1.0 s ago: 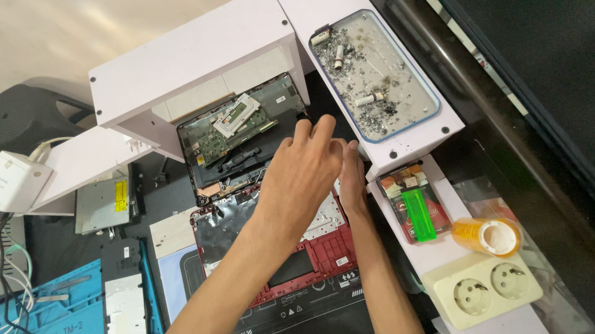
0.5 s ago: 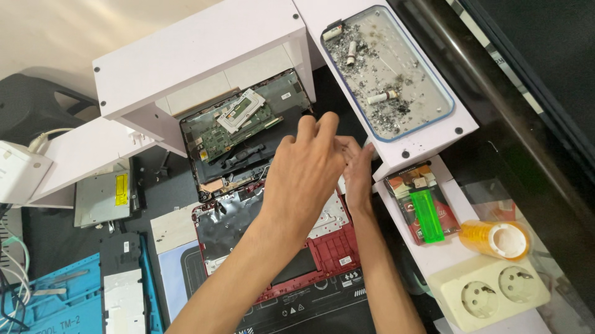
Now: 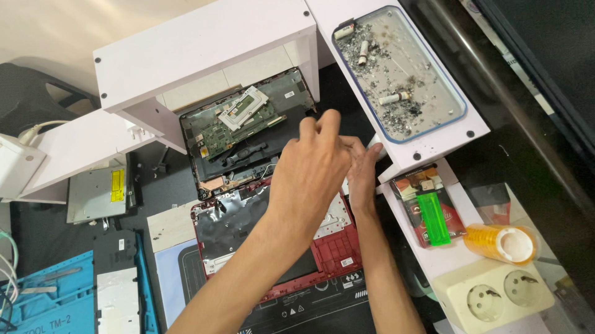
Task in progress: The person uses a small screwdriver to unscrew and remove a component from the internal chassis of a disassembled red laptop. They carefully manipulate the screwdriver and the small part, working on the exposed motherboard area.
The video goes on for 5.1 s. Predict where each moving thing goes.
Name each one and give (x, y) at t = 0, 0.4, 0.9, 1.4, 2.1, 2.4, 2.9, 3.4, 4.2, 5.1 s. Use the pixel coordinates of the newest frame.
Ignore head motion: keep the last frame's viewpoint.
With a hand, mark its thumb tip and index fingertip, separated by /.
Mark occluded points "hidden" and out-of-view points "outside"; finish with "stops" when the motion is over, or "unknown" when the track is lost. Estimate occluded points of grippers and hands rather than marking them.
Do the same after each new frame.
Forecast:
small black-handled screwdriver: (311, 114) (299, 130) (284, 149) (269, 168) (269, 172) (273, 175) (282, 182) (285, 183) (278, 181) (154, 233)
left hand: (317, 163)/(324, 148) (313, 166)/(312, 160) (302, 170)/(298, 164) (263, 173)/(255, 171) (240, 174)/(236, 176) (246, 187)/(244, 184) (268, 201)/(261, 196) (271, 199)/(265, 193) (262, 192)/(259, 189) (145, 259)/(151, 262)
right hand: (381, 145)/(335, 139) (383, 146)/(335, 138) (386, 148)/(334, 140) (349, 145)/(329, 143) (312, 170)/(311, 161) (318, 164)/(316, 154) (332, 159)/(325, 153) (332, 159)/(325, 152) (304, 177)/(306, 166) (307, 171)/(305, 162)

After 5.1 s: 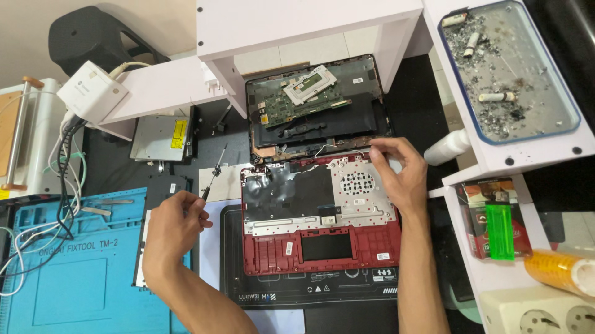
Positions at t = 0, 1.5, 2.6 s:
small black-handled screwdriver: (213, 177) (227, 170) (227, 167)
left hand: (200, 199)/(203, 204) (235, 181)/(231, 179) (268, 173)/(261, 172)

